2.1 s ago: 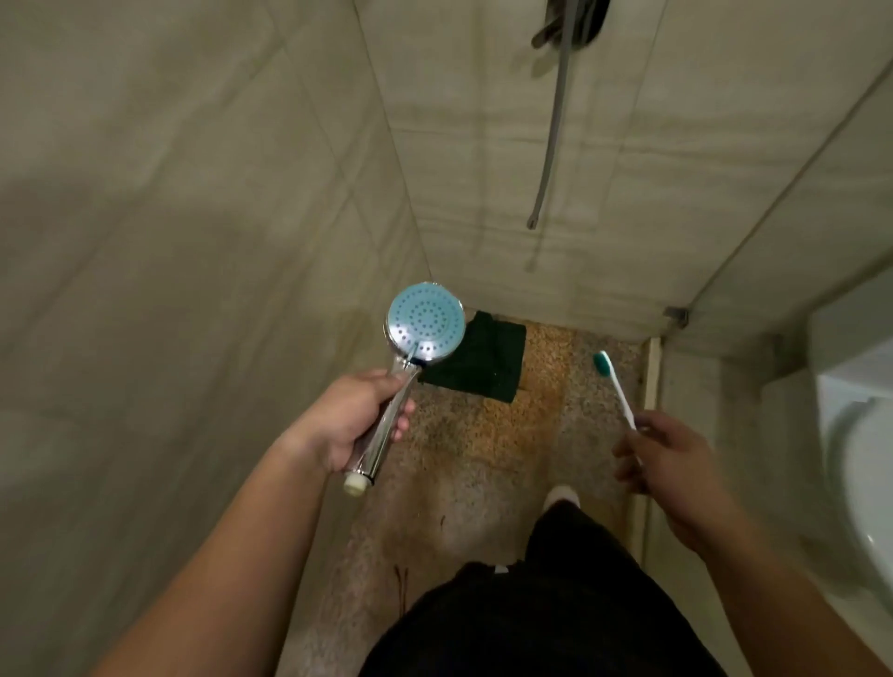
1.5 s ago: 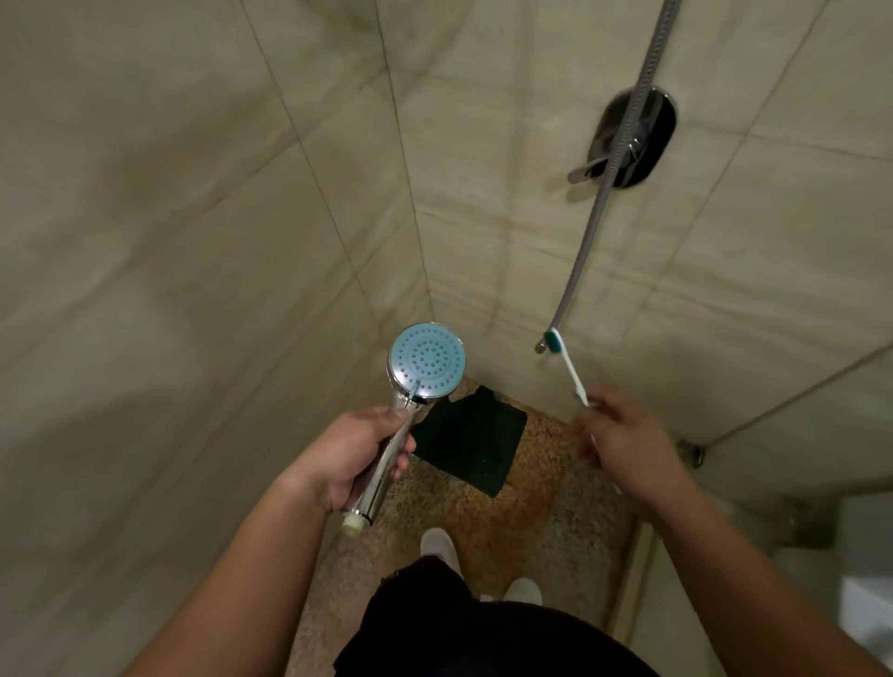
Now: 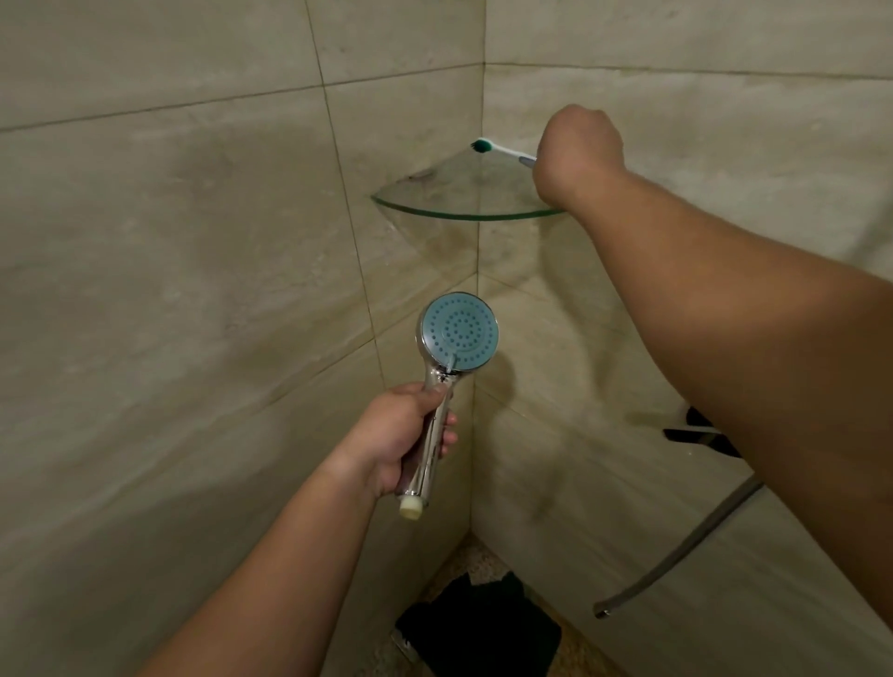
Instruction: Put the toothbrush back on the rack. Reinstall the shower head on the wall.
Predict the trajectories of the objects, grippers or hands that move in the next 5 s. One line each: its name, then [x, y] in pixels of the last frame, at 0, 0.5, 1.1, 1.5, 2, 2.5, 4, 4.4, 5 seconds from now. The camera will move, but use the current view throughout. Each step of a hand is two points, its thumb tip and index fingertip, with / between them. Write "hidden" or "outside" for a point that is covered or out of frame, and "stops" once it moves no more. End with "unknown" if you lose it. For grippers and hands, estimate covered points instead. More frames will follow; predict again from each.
chrome shower head with teal face: [442, 380] [438, 377] [439, 406] [435, 429] [442, 432] [455, 415] [441, 359] [438, 368] [444, 367]
white toothbrush with green bristles: [525, 158] [519, 166] [540, 189] hidden hidden hidden hidden hidden hidden
flexible metal shower hose: [698, 537] [698, 537] [698, 537] [698, 537] [743, 467] [762, 511] outside [882, 645] [880, 621]
left hand: [443, 390]/[451, 398] [439, 388]/[448, 395] [457, 421]/[456, 421] [458, 444]/[456, 443] [467, 457]/[461, 440] [476, 443]/[474, 425] [483, 376]/[484, 369] [482, 383]/[481, 377] [487, 386]/[485, 378]
right hand: [548, 164]/[556, 159] [538, 172]/[549, 172] [539, 291]/[528, 286] [551, 490]/[547, 485] [598, 597]/[594, 596] [598, 612]/[598, 600] [591, 488]/[598, 482] [585, 481]/[589, 473] [594, 473]/[592, 516]

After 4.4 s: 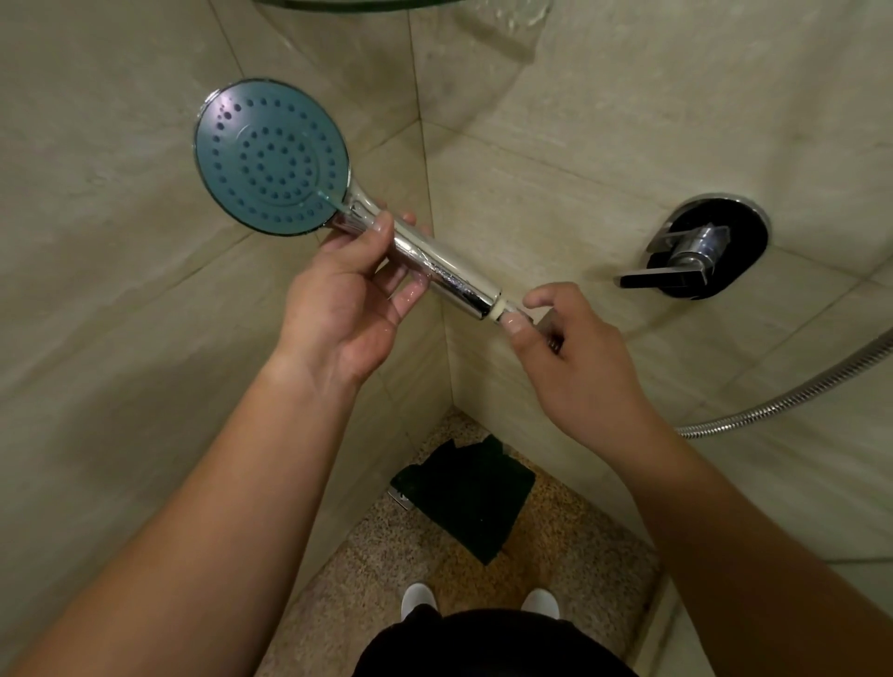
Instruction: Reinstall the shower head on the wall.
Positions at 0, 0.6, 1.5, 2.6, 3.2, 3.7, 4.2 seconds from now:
chrome shower head with teal face: [342, 207] [350, 206] [356, 199] [360, 196] [365, 192] [384, 196] [404, 221]
flexible metal shower hose: [754, 415] [760, 392] [764, 372] [748, 340] [743, 312] [824, 298] outside
left hand: [397, 222]/[394, 215] [403, 226]/[401, 217] [405, 220]/[403, 210] [409, 217]/[407, 206] [412, 214]/[410, 204] [429, 218]/[427, 205] [450, 238]/[446, 229]
right hand: [510, 318]/[517, 312] [520, 310]/[520, 354] [501, 320]/[513, 332] [496, 315]/[508, 324] [492, 313]/[503, 324] [512, 317]/[523, 332] [544, 322]/[538, 348]

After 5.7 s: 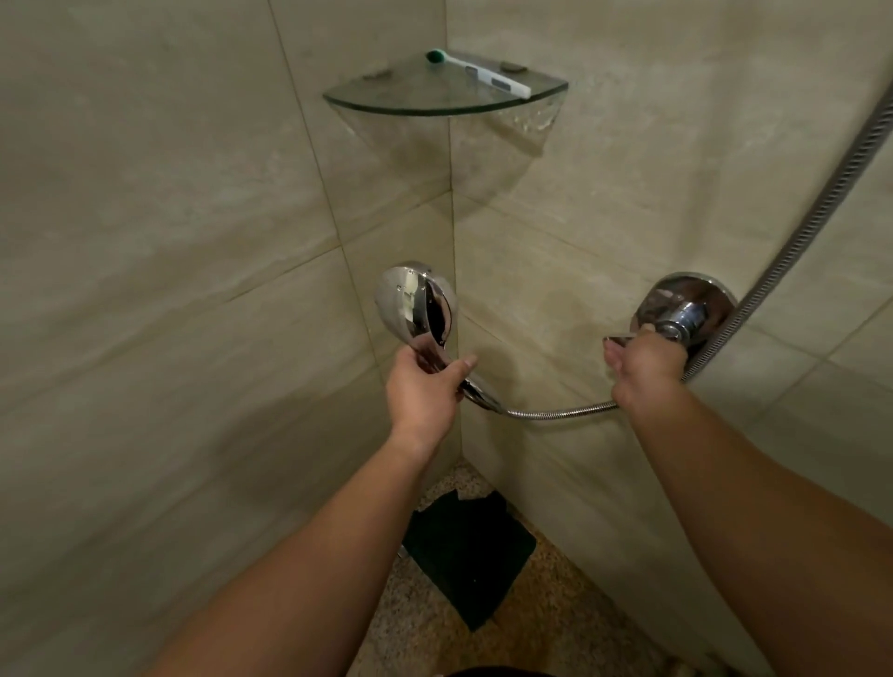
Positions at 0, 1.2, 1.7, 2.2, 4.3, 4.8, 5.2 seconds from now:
chrome shower head with teal face: [423, 332] [411, 331] [412, 327] [410, 323] [407, 325] [434, 330] [491, 313]
flexible metal shower hose: [739, 315] [747, 320] [742, 319] [735, 314] [730, 314] [750, 308] [763, 292]
left hand: [469, 355]/[441, 346] [455, 352]/[431, 352] [455, 345]/[428, 343] [453, 342]/[427, 342] [451, 340]/[426, 340] [472, 344]/[451, 349] [522, 341]/[498, 338]
right hand: [644, 327]/[634, 327] [651, 335]/[644, 334] [640, 343]/[633, 328] [636, 339]/[627, 333] [635, 334]/[626, 335] [604, 369]/[601, 368] [510, 385]/[517, 350]

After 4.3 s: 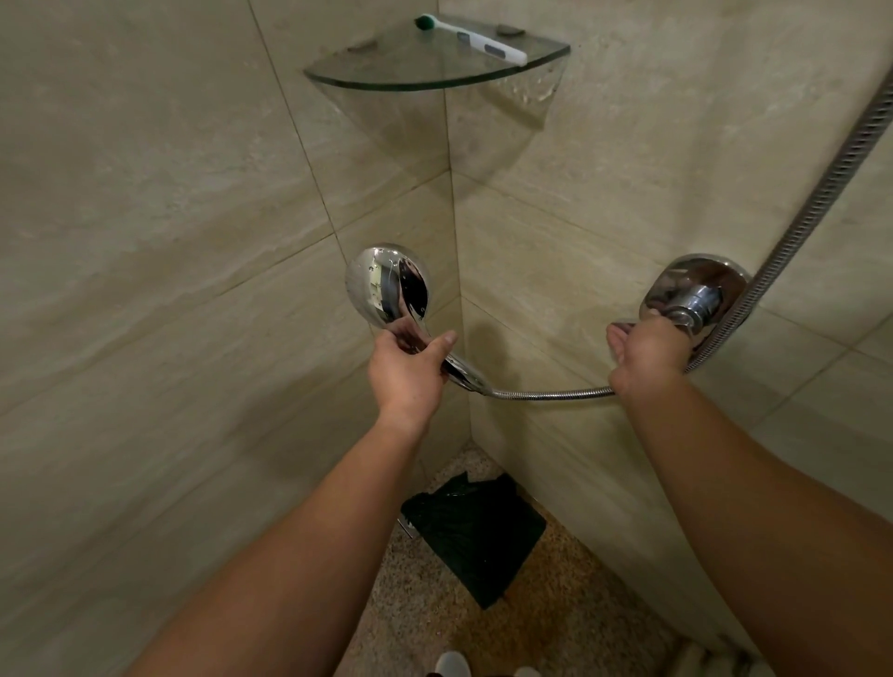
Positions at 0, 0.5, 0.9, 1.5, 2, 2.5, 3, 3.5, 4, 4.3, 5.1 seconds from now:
chrome shower head with teal face: [402, 317] [430, 321] [488, 303] [529, 272] [523, 242] [512, 244] [515, 243] [541, 224] [576, 238] [588, 225] [611, 216]
flexible metal shower hose: [746, 300] [768, 293] [783, 276] [721, 244] [769, 232] [724, 295] [759, 362] [735, 398] [721, 346] [728, 349] [783, 368]
left hand: [448, 332]/[422, 332] [470, 335]/[448, 340] [521, 332]/[497, 329] [526, 318]/[529, 318] [506, 290]/[508, 283] [501, 273]/[505, 251] [495, 262]/[510, 229] [479, 214]/[504, 176] [508, 244]/[526, 202] [519, 262]/[541, 215] [541, 248]/[559, 204]
right hand: [644, 320]/[634, 321] [610, 358]/[607, 357] [510, 378]/[517, 341] [518, 333]/[530, 320] [486, 294]/[503, 288] [474, 300]/[477, 278] [492, 265]/[515, 245] [525, 249]/[544, 236] [553, 252]/[579, 245] [561, 248]/[585, 248] [573, 232]/[594, 220]

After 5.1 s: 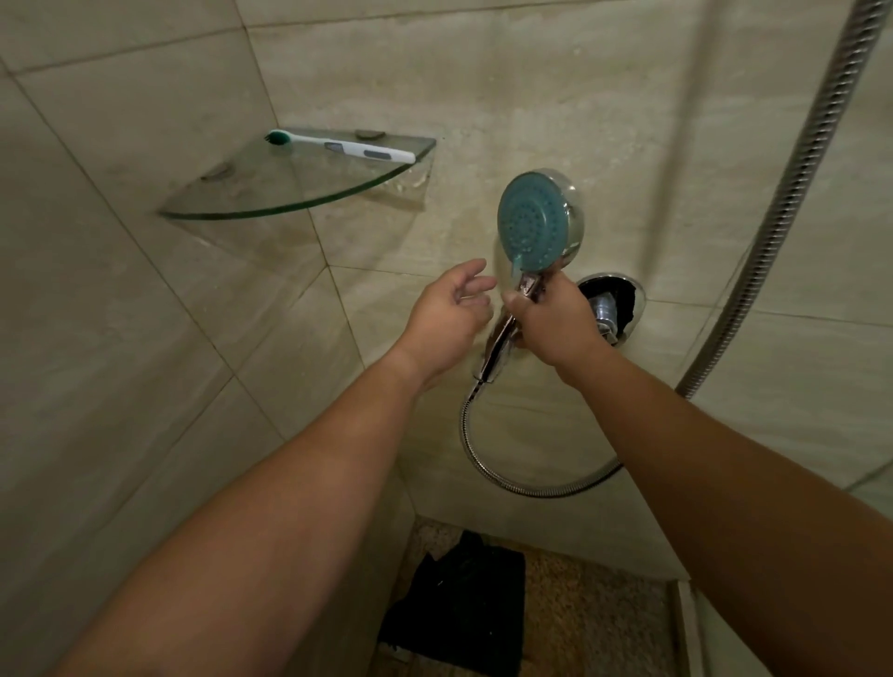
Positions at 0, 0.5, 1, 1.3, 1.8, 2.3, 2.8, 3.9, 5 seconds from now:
chrome shower head with teal face: [530, 268] [547, 283] [544, 274] [536, 263] [504, 252] [483, 249] [476, 245] [496, 240] [512, 182]
flexible metal shower hose: [719, 342] [668, 320] [675, 309] [683, 320] [688, 339] [647, 337] [675, 359] [668, 314] [724, 274]
left hand: [481, 313]/[475, 270] [478, 340]/[476, 300] [491, 359]/[494, 315] [501, 339]/[512, 316] [478, 331]/[493, 310] [468, 337]/[483, 317] [472, 333]/[475, 311] [479, 310]/[484, 283] [496, 263]/[504, 226]
right hand: [506, 291]/[514, 275] [515, 304]/[521, 300] [512, 297]/[515, 294] [497, 280]/[505, 283] [470, 251]/[483, 262] [460, 248]/[463, 266] [436, 235]/[456, 257] [485, 271]/[485, 266] [490, 211]/[495, 218]

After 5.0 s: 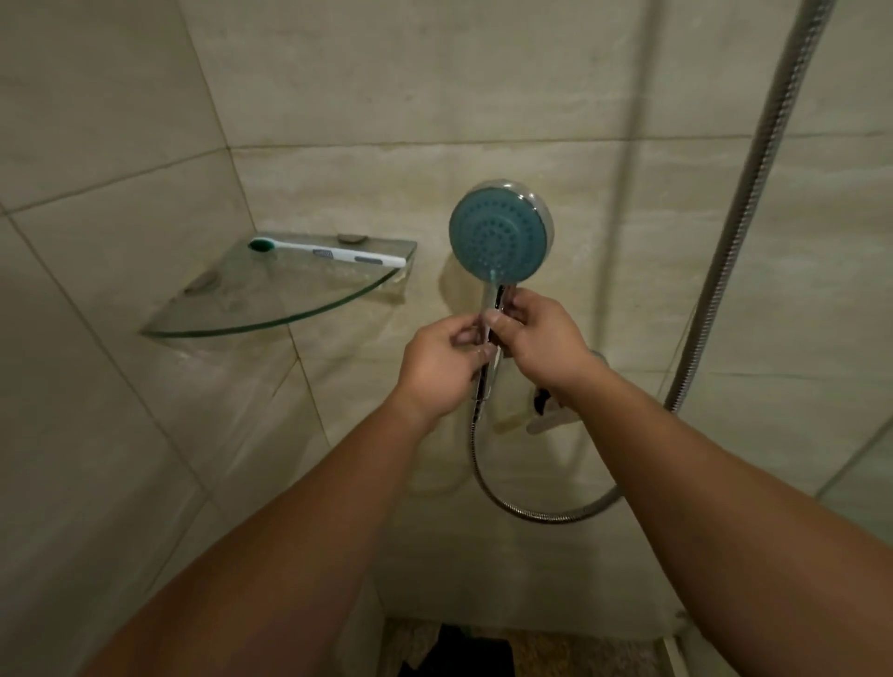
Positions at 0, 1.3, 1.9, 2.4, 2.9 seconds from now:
flexible metal shower hose: [691, 356] outside outside outside outside
left hand: [486, 354]/[488, 319] outside unknown
right hand: [483, 310]/[483, 313] outside unknown

